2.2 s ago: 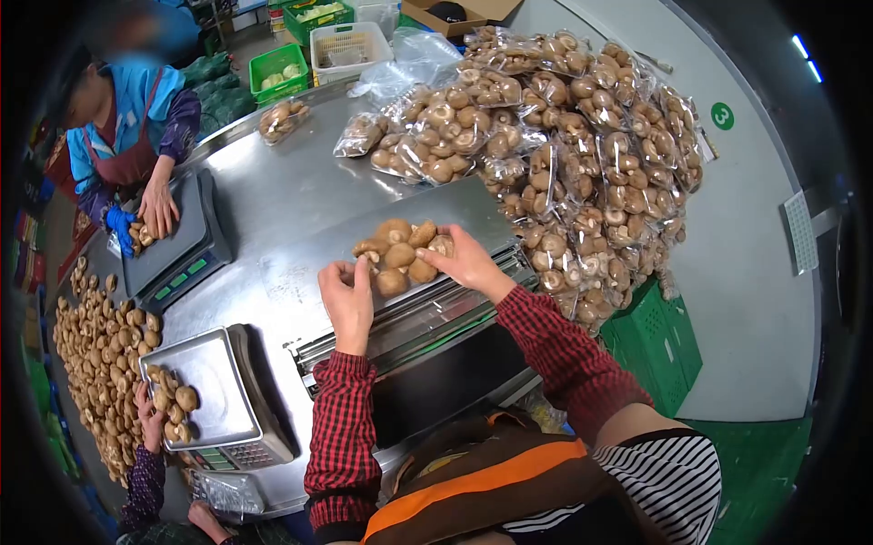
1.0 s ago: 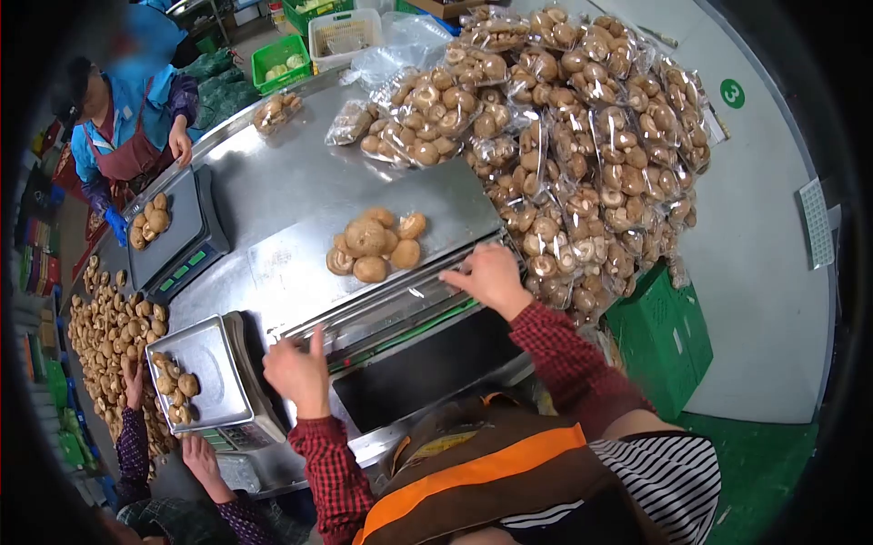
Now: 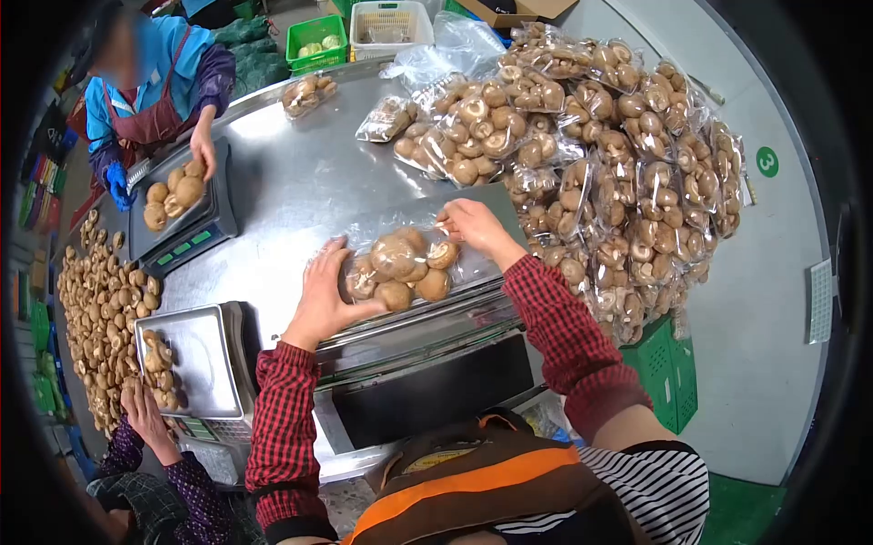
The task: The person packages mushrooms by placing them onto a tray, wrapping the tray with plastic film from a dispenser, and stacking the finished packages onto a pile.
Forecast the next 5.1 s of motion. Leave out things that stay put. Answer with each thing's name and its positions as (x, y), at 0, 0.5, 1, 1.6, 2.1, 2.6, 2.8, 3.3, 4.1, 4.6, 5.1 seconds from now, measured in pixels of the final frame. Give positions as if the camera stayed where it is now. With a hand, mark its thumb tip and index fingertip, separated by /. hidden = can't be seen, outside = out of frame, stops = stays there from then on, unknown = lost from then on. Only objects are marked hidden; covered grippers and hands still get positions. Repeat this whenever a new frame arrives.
clear tray of brown mushrooms: (398, 268) (396, 267) (430, 390) (458, 404) (475, 494) (593, 160) (606, 120) (602, 121) (595, 122) stops
clear tray of brown mushrooms: (175, 193) (175, 193) (175, 193) (175, 193) (175, 193) (175, 193) (175, 193) (265, 250) (384, 271) (384, 271) (388, 280)
left hand: (378, 299)/(348, 248) (342, 295)/(346, 301) (361, 394)/(361, 416) (429, 380)/(416, 388) (478, 508)/(520, 469) (419, 346)/(443, 350) (392, 341)/(404, 337) (289, 274)/(221, 258) (331, 357)/(313, 364) (218, 280)/(250, 251) (370, 328)/(333, 255)
right hand: (445, 205)/(438, 220) (459, 235)/(458, 251) (517, 376)/(502, 388) (494, 400)/(488, 397) (504, 440)/(488, 430) (630, 173)/(645, 160) (623, 145)/(628, 139) (248, 231)/(246, 203) (468, 314)/(489, 312) (506, 170)/(475, 175) (405, 215)/(419, 238)

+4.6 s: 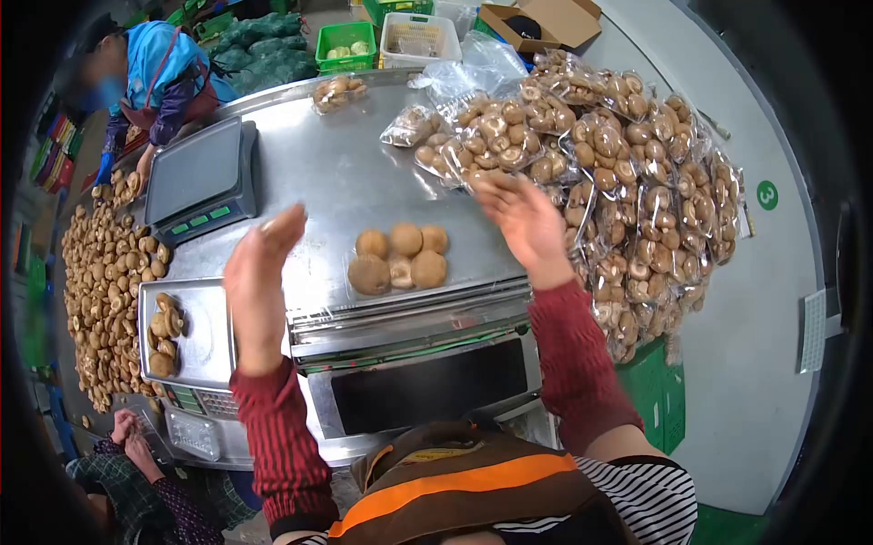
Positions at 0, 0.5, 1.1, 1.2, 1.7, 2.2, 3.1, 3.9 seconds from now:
clear tray of brown mushrooms: (398, 259) (402, 268) (419, 302) (425, 365) (458, 409) (469, 474) hidden hidden
clear tray of brown mushrooms: (165, 334) (165, 334) (165, 334) (165, 334) (165, 334) (165, 334) (165, 334) (184, 310)
left hand: (254, 232)/(288, 212) (382, 308)/(354, 238) (336, 300)/(343, 324) (349, 358)/(351, 381) (414, 379)/(400, 387) (481, 476)/(507, 462) (346, 340)/(359, 336) (209, 334)/(184, 338)
right hand: (521, 175)/(495, 176) (424, 211)/(433, 235) (495, 281)/(481, 292) (500, 344)/(488, 354) (521, 400)/(517, 405) (493, 436)/(473, 430) (700, 151)/(711, 152) (176, 283)/(182, 265)

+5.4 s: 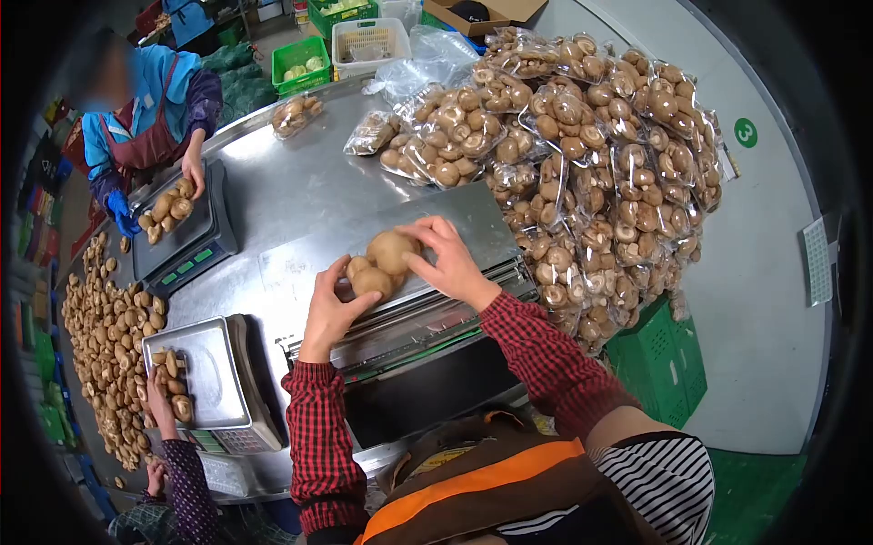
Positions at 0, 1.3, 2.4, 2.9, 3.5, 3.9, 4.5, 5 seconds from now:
clear tray of brown mushrooms: (383, 266) (392, 267) (399, 263) (394, 267) (402, 273) (444, 386) (476, 437) (481, 444)
left hand: (377, 296)/(347, 260) (373, 297)/(343, 261) (306, 247)/(315, 237) (367, 265)/(339, 263) (334, 284)/(342, 297) (373, 394)/(374, 415) (455, 422)/(456, 410) (483, 437)/(508, 427)
right hand: (413, 260)/(410, 233) (420, 264)/(428, 231) (497, 169)/(482, 175) (420, 210)/(435, 232) (460, 234)/(456, 243) (510, 362)/(508, 372) (498, 450)/(487, 438) (525, 433)/(503, 403)

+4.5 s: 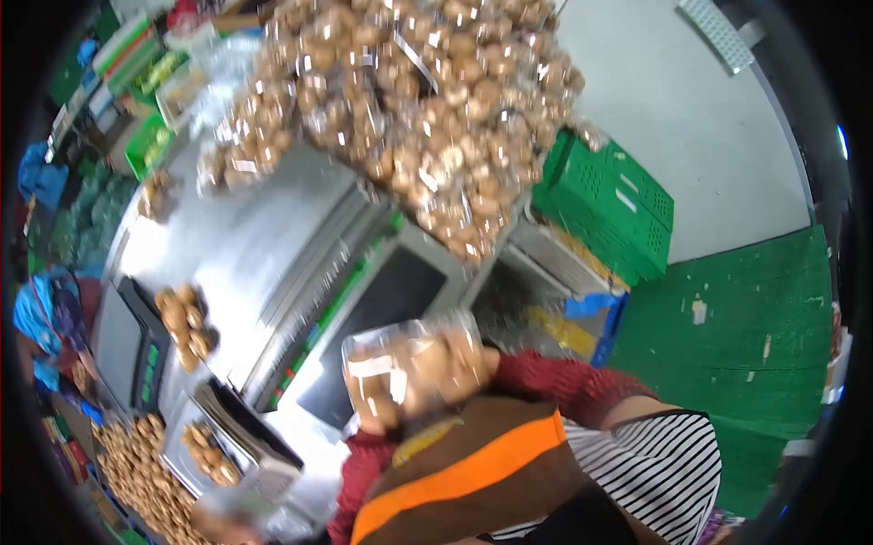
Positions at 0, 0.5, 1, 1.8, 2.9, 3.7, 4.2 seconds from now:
clear tray of brown mushrooms: (415, 371) (382, 380) outside hidden hidden hidden hidden
clear tray of brown mushrooms: (183, 324) (183, 324) (183, 324) (228, 292) (228, 280) (235, 283) (319, 344)
left hand: (382, 367)/(378, 356) (344, 376)/(379, 353) (268, 321)/(274, 311) (245, 313)/(195, 294) (160, 309)/(168, 297) (209, 325)/(225, 335) (278, 383)/(295, 397)
right hand: (422, 377)/(406, 370) (404, 351)/(370, 330) outside (207, 289)/(213, 268) (221, 173)/(217, 189) (263, 217)/(275, 224) (366, 284)/(379, 293)

